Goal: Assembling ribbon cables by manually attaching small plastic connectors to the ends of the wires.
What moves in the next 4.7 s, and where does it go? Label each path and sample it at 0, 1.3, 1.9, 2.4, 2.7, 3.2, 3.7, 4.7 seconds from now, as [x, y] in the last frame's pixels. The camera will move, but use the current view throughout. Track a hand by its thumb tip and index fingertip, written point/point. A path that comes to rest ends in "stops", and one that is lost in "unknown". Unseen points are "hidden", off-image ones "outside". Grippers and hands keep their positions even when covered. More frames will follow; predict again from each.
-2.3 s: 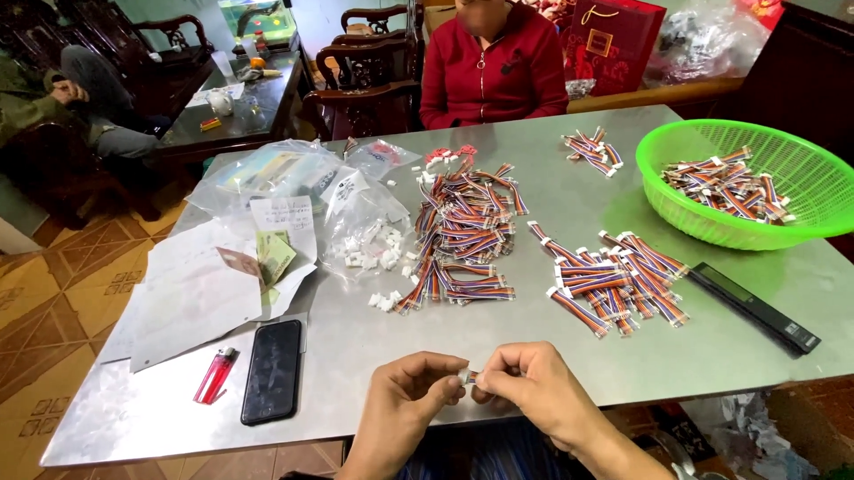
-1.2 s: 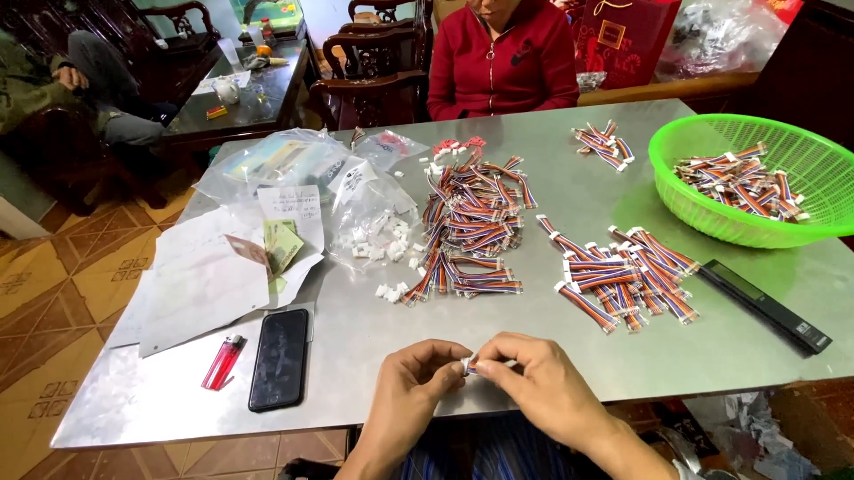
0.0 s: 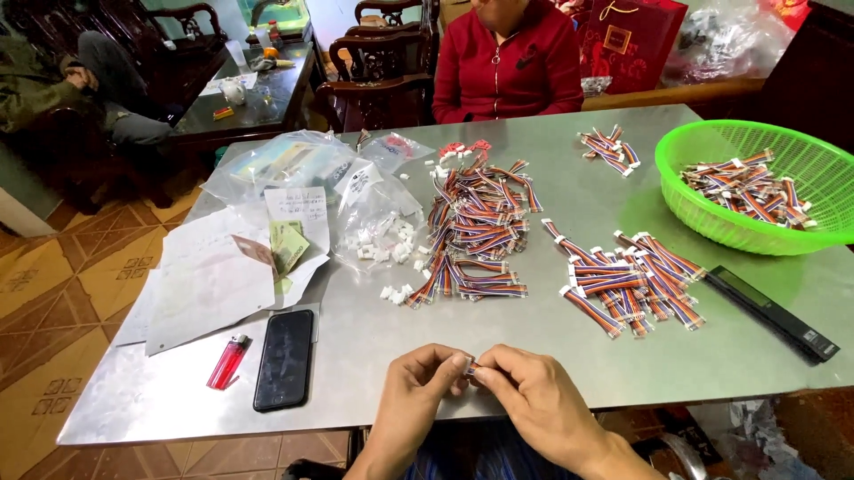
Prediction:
multicolored ribbon cable: [478, 369] hidden hidden [593, 315] stops
multicolored ribbon cable: [494, 292] [494, 292] [486, 294] [479, 344] [480, 364] [484, 388] [483, 407] [477, 366]
small white plastic connector: [468, 365] hidden hidden [565, 295] stops
left hand: [465, 357]/[473, 364] [450, 343]/[450, 324] [461, 355]/[463, 343] [483, 378]/[464, 336] [483, 397]/[462, 335] [471, 390]/[467, 355] [480, 377]/[473, 380] [470, 356]/[463, 367]
right hand: [477, 371]/[479, 387] [531, 312]/[538, 315] [501, 313]/[502, 317] [469, 354]/[479, 372] [469, 365]/[473, 373] [469, 371]/[487, 385] [476, 390]/[485, 403] [476, 364]/[475, 375]

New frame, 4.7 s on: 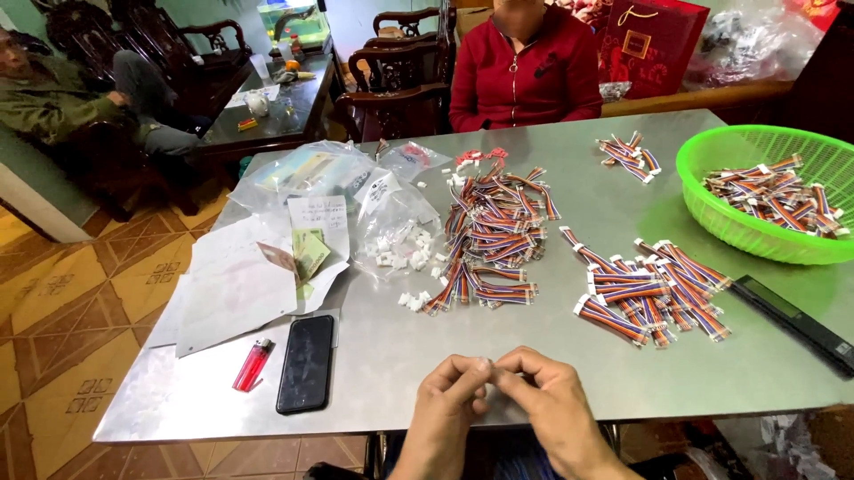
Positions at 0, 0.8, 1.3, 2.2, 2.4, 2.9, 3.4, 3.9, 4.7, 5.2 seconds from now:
multicolored ribbon cable: [491, 373] [509, 358] [502, 366] [491, 375] stops
left hand: [484, 363]/[477, 374] [418, 336]/[403, 326] [419, 342]/[417, 339] [477, 363]/[484, 357] [478, 363]/[485, 358] [482, 375]/[489, 366] [484, 379]/[490, 372] [483, 375]/[487, 370] stops
right hand: [490, 372]/[490, 383] [509, 363]/[513, 375] [502, 367]/[508, 383] [497, 375]/[493, 388] [497, 374]/[494, 387] [500, 380]/[503, 398] [495, 379]/[500, 396] [490, 387]/[497, 396] [492, 376]/[492, 387] [488, 384]/[490, 393]

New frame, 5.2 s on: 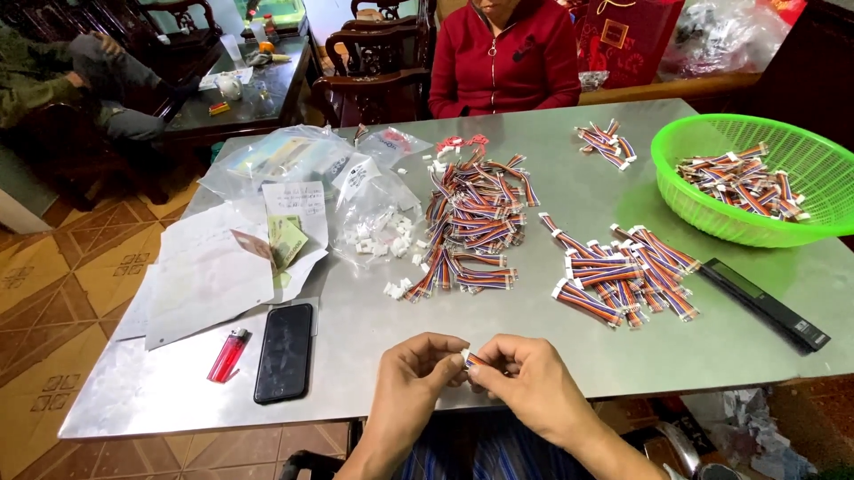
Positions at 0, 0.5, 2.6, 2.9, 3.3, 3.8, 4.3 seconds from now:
multicolored ribbon cable: [476, 363] [476, 362] hidden hidden [562, 303] stops
multicolored ribbon cable: hidden [483, 283] [478, 282] [486, 295] [481, 335] [483, 357] [485, 408]
small white plastic connector: [466, 357] [466, 358] hidden hidden [535, 283] stops
right hand: [471, 369]/[473, 378] [473, 367]/[467, 380] [499, 289]/[502, 290] [491, 312]/[488, 309] [471, 351]/[475, 365] [474, 352]/[484, 362] [467, 379]/[477, 391]

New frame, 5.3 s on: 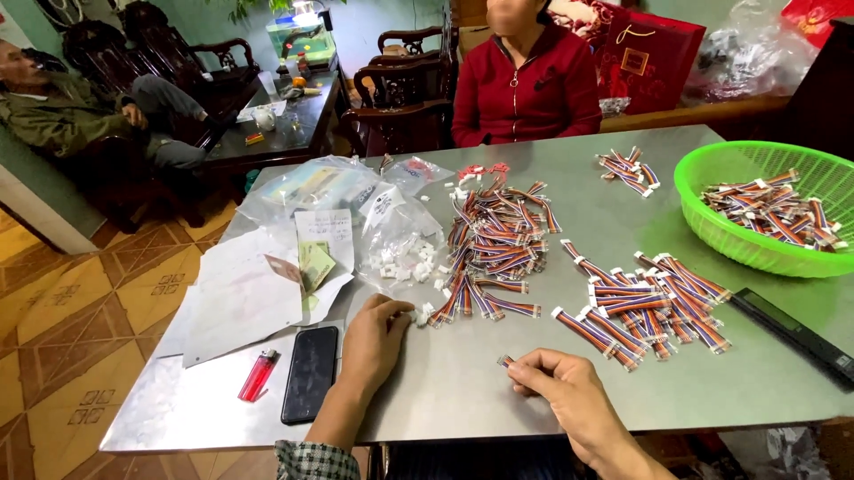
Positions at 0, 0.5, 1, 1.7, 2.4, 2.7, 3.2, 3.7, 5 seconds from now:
multicolored ribbon cable: [511, 364] [502, 369] [496, 377] [487, 383] [495, 392] stops
small white plastic connector: hidden hidden [477, 375] [478, 377] [484, 389] stops
left hand: [407, 314]/[412, 308] [434, 364]/[435, 362] [479, 378]/[477, 374] [477, 373]/[483, 369] [481, 387]/[489, 379] [486, 394]/[492, 379] [486, 391]/[491, 385] [486, 387]/[491, 382] [482, 378]/[494, 379]
right hand: [511, 370]/[511, 378] [504, 375]/[503, 384] [501, 382]/[496, 389] [493, 386]/[488, 396] [498, 391]/[503, 409] [501, 395]/[504, 410] [497, 393]/[504, 405] [495, 392]/[499, 405] [497, 393]/[498, 410]

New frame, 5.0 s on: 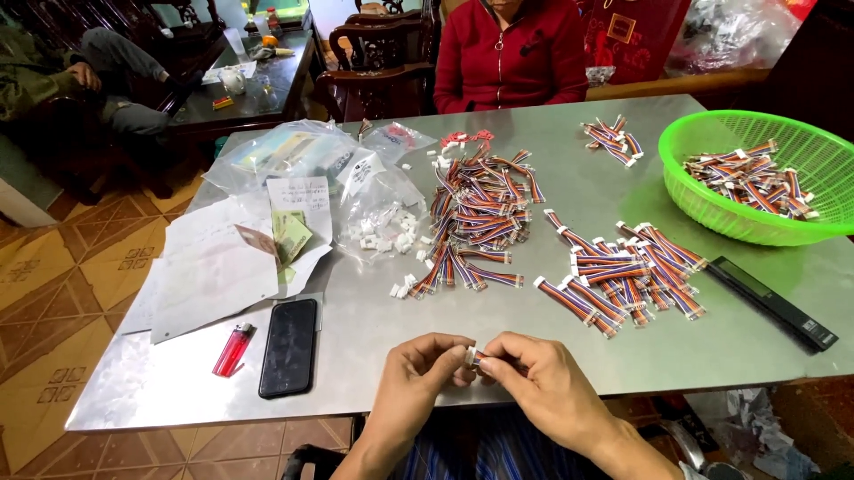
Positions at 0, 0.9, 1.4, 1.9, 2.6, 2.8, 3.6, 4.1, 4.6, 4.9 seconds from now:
multicolored ribbon cable: [482, 359] [474, 361] [543, 324] [559, 324] [582, 323] stops
multicolored ribbon cable: [496, 276] [496, 276] [496, 276] [492, 270] [483, 316] [483, 328] [481, 387] [486, 399] [475, 356] [490, 336]
small white plastic connector: [471, 355] [466, 364] [518, 317] [531, 312] [550, 304] stops
left hand: [466, 348]/[477, 349] [465, 347]/[466, 368] [468, 337]/[462, 322] [475, 356]/[475, 357] [487, 355]/[463, 314] [485, 363]/[459, 313] [477, 369]/[474, 353] [481, 365]/[474, 370] [465, 346]/[459, 361] [425, 318]/[416, 298]
right hand: [480, 362]/[481, 379] [473, 365]/[474, 380] [523, 324]/[526, 329] [504, 286]/[505, 272] [476, 344]/[476, 348] [469, 357]/[473, 361] [470, 367]/[486, 383] [473, 378]/[486, 393] [472, 362]/[472, 373] [490, 344]/[488, 348]

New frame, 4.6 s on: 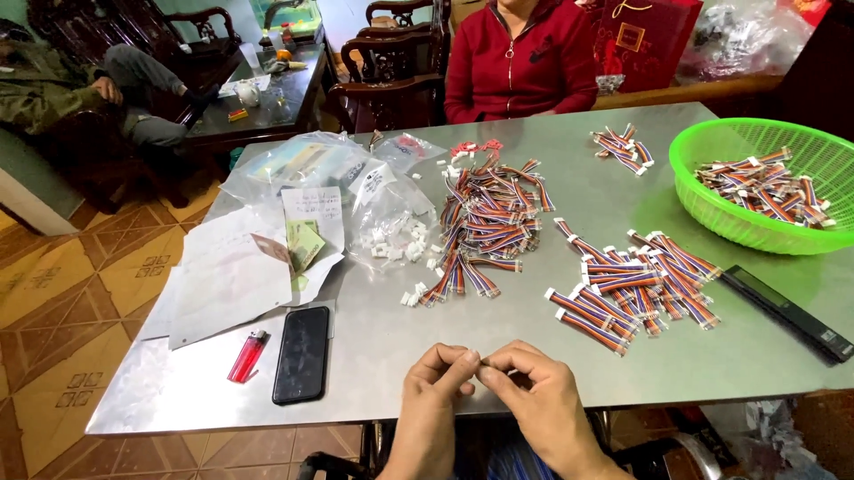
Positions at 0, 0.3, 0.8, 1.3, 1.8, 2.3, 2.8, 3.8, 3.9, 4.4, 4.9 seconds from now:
multicolored ribbon cable: [484, 365] [500, 346] [501, 348] [491, 353] [485, 362] [486, 364] [492, 369] [493, 368] [494, 367] [490, 368] [487, 365]
left hand: [475, 355]/[469, 370] [435, 326]/[426, 307] [402, 300]/[399, 302] [479, 357]/[479, 357] [466, 349]/[479, 343] [473, 353]/[486, 349] [475, 367]/[488, 355] [479, 365]/[487, 359] [480, 362]/[488, 357] [477, 363]/[486, 360] [474, 359]/[484, 354]
right hand: [482, 372]/[482, 382] [500, 353]/[498, 357] [503, 353]/[504, 364] [494, 355]/[486, 360] [488, 364]/[481, 370] [490, 364]/[487, 378] [497, 371]/[498, 388] [488, 377]/[502, 389] [492, 377]/[501, 390] [485, 374]/[489, 386] [487, 369]/[485, 378]

